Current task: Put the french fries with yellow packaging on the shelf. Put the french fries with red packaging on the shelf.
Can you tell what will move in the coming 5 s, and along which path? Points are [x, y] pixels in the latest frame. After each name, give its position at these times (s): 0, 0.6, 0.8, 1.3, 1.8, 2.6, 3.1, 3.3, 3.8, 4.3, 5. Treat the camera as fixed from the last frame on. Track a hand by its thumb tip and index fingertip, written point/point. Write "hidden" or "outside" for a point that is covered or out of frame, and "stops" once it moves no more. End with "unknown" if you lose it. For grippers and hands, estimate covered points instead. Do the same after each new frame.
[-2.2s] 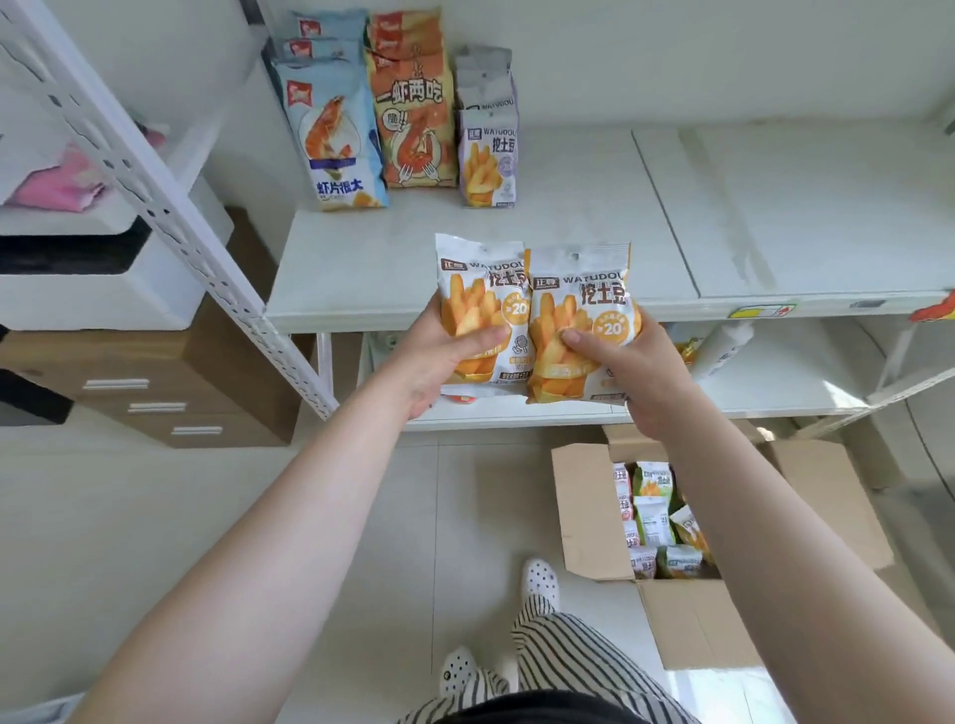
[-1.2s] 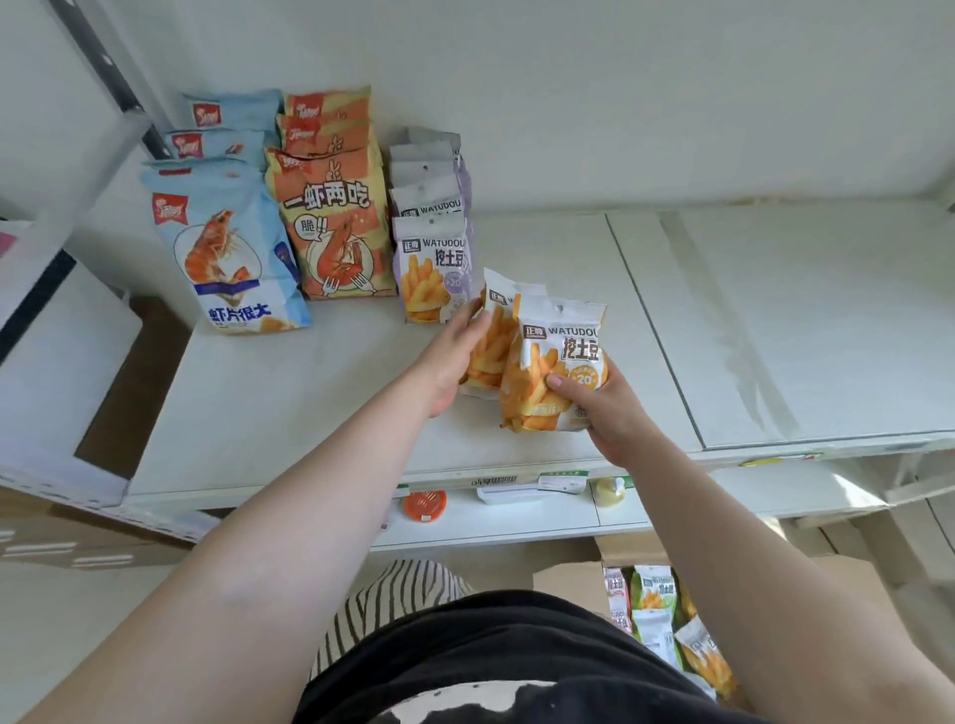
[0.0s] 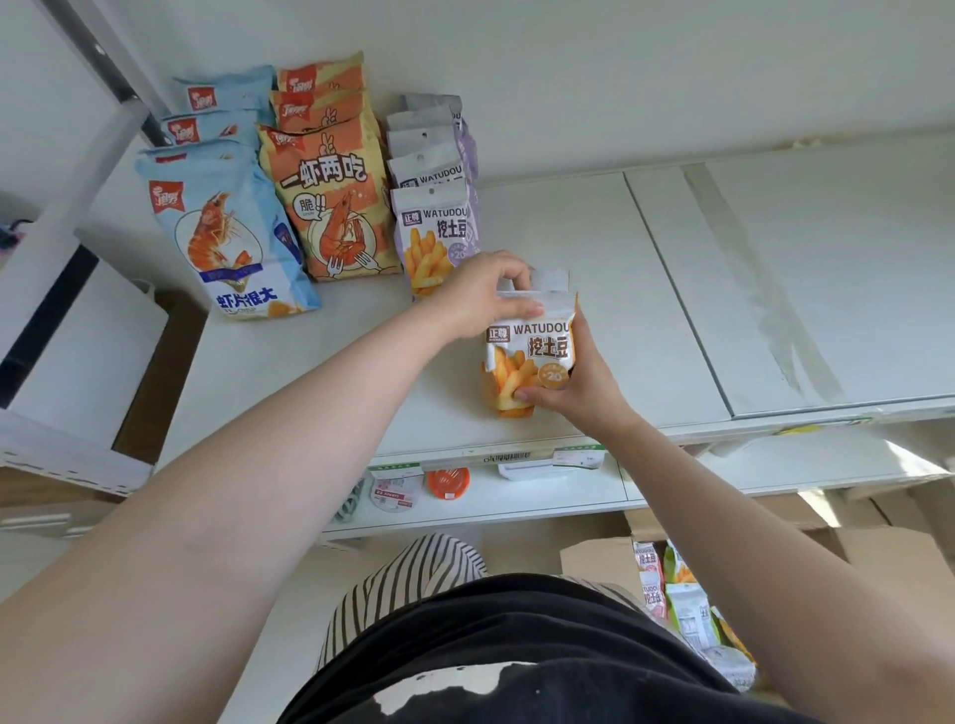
yellow french fries bag: [546, 284] [564, 236] [555, 196] [526, 109] [517, 95] [517, 94] [521, 110] stops
yellow french fries bag: [530, 355] [550, 296] [552, 252] [514, 172] [504, 159] stops
left hand: [542, 312]/[524, 301] [553, 268]/[550, 247] [557, 219]/[556, 204] [517, 127]/[512, 114] [491, 119]/[474, 115] [499, 120]/[489, 109] [506, 117]/[499, 87] [504, 83]/[496, 60] [557, 378]/[582, 328] outside outside
right hand: [519, 396]/[557, 306] [548, 338]/[555, 265] [546, 292]/[568, 226] [511, 201]/[530, 160] [494, 177]/[530, 129] [488, 192]/[531, 132] [511, 188]/[549, 153] [529, 198]/[562, 166] [622, 391]/[648, 335] outside outside

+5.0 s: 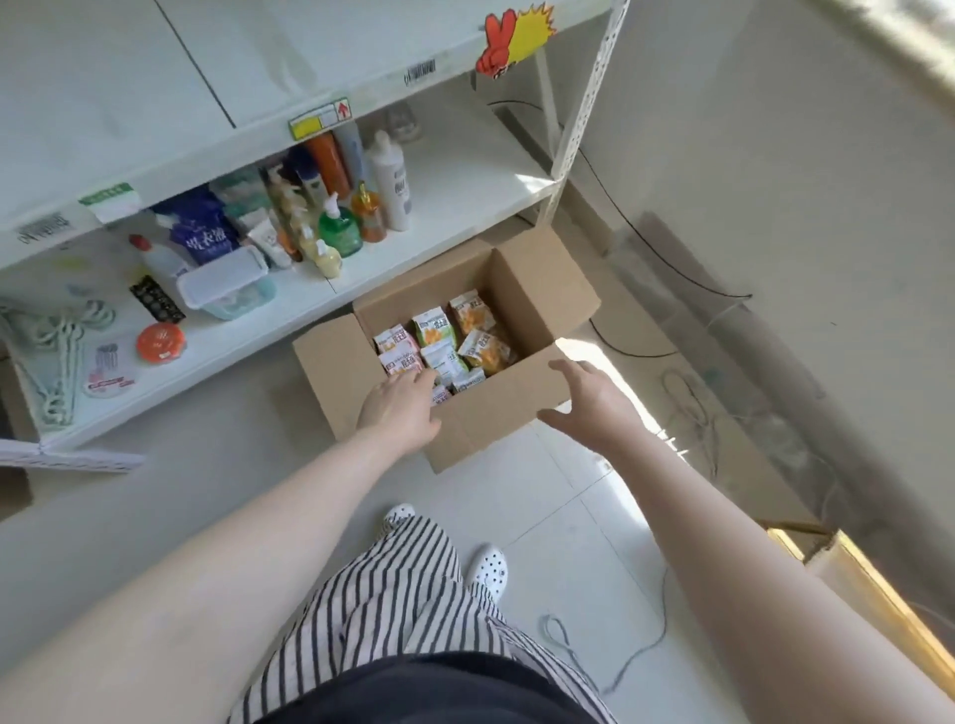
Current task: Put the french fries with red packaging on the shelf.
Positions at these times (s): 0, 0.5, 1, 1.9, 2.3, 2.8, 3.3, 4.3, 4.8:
yellow french fries bag: [472, 312] [472, 312] [472, 312] [472, 314] [471, 296] [415, 235] [363, 149] [1, 160] outside
yellow french fries bag: [485, 351] [485, 351] [485, 351] [486, 353] [493, 344] [497, 268] [488, 123] [101, 113] outside
left hand: [437, 413]/[436, 367] [447, 333]/[434, 301] [461, 318]/[446, 299] [476, 314]/[457, 320] [473, 301]/[459, 302] [418, 238]/[394, 230] [353, 128]/[304, 106] outside outside
right hand: [539, 409]/[554, 358] [526, 303]/[531, 268] [496, 309]/[496, 289] [481, 352]/[490, 344] [487, 343]/[499, 341] [493, 262]/[502, 270] [493, 104]/[496, 120] [80, 133]/[125, 109] outside

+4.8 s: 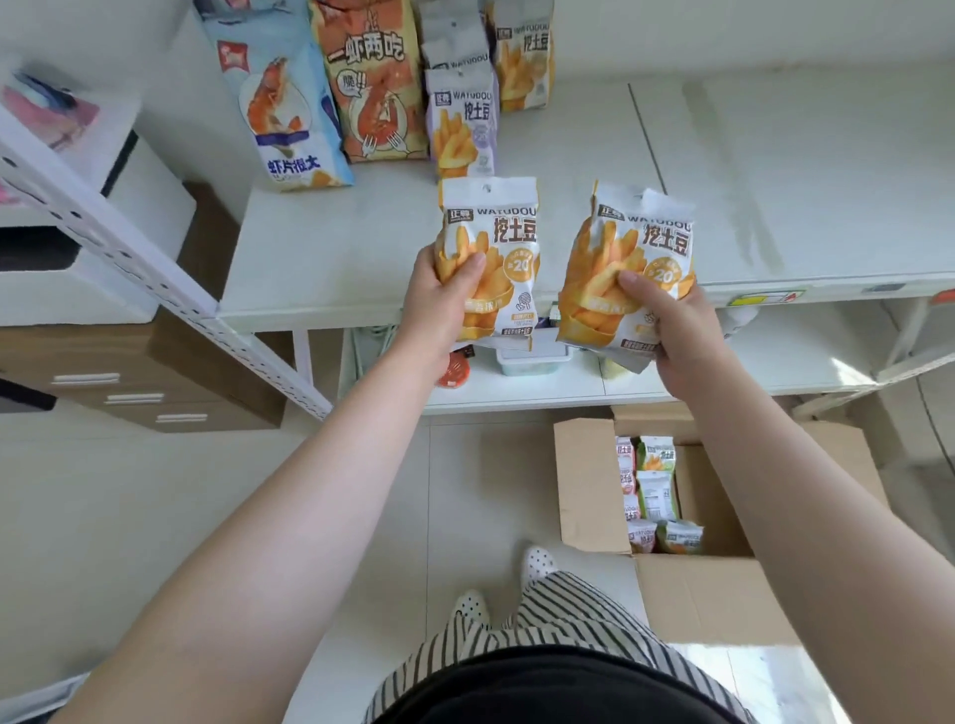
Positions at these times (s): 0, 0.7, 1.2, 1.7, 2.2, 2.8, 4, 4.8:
yellow french fries bag: [489, 261] [504, 159] [545, 134] [550, 112] [571, 112] [578, 106] [549, 30] [527, 29]
yellow french fries bag: [627, 275] [615, 175] [570, 198] [554, 195] [555, 184] [560, 183] [530, 105] [524, 109]
left hand: [480, 258]/[466, 249] [505, 163]/[486, 150] [519, 114]/[533, 140] [563, 124]/[548, 92] [552, 145]/[545, 135] [559, 141]/[539, 137] [526, 49]/[519, 45] [472, 155]/[468, 41]
right hand: [615, 281]/[627, 269] [608, 169]/[613, 174] [566, 218]/[570, 187] [555, 221]/[577, 157] [550, 212]/[582, 143] [556, 229]/[583, 152] [528, 141]/[543, 79] [515, 154]/[555, 97]

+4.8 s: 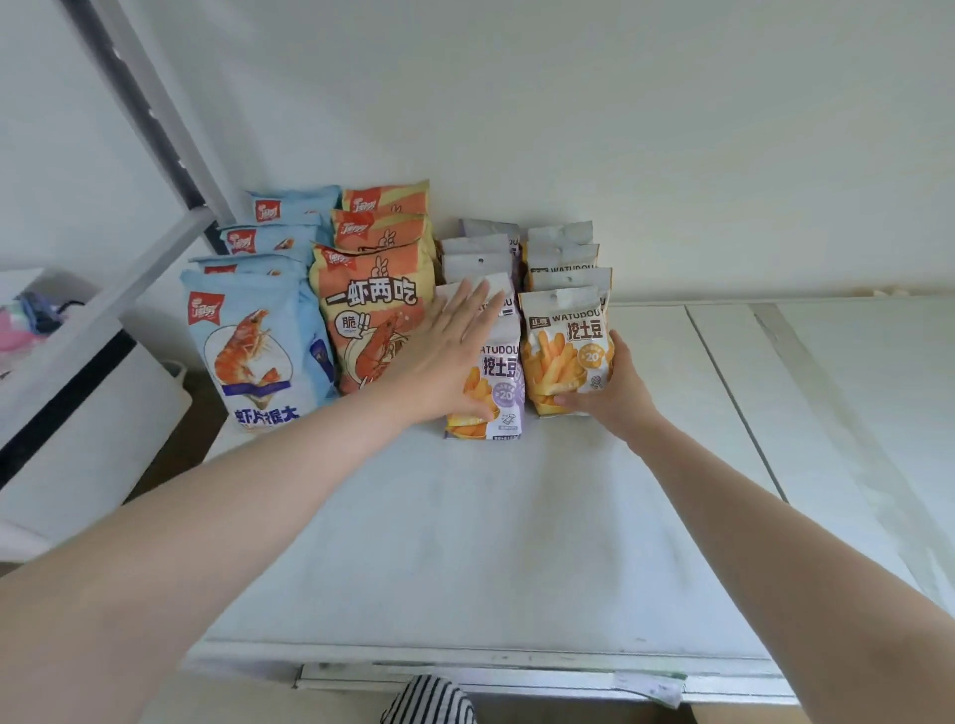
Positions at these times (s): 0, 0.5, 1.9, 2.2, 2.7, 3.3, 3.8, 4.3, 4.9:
left hand: [497, 417]/[496, 293] [502, 416]/[512, 304] [502, 417]/[494, 323] [500, 419]/[495, 320] [506, 395]/[494, 313] [513, 390]/[488, 315] [513, 388]/[494, 320] [494, 518]/[494, 471] outside
right hand: [554, 406]/[604, 336] [558, 392]/[602, 347] [562, 382]/[590, 358] [560, 385]/[589, 371] [557, 393]/[598, 366] [556, 396]/[607, 371] [559, 397]/[615, 367] [591, 520]/[627, 474] outside

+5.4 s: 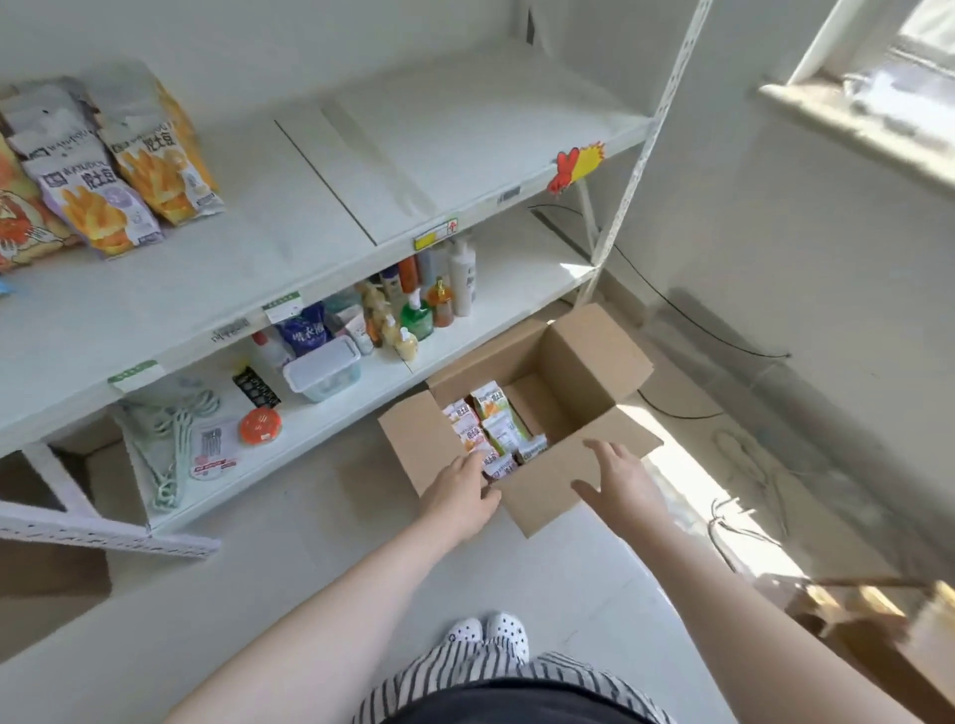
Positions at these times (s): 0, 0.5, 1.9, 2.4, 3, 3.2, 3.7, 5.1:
red french fries bag: [477, 445] [477, 445] [485, 449] [489, 433] [484, 312] [475, 275] [331, 261] [180, 178]
red french fries bag: [498, 466] [498, 466] [501, 462] [509, 449] [535, 288] [538, 246] [414, 232] [283, 150]
left hand: [494, 484]/[484, 446] [554, 455]/[537, 432] [479, 456]/[466, 444] [478, 434]/[474, 433] [477, 317]/[464, 324] [457, 273]/[452, 276] [300, 231]/[315, 251] [218, 187]/[186, 175]
right hand: [572, 477]/[587, 437] [630, 430]/[635, 397] [507, 461]/[502, 451] [515, 448]/[514, 442] [542, 291]/[536, 292] [547, 237]/[537, 241] [419, 216]/[404, 227] [281, 177]/[290, 156]

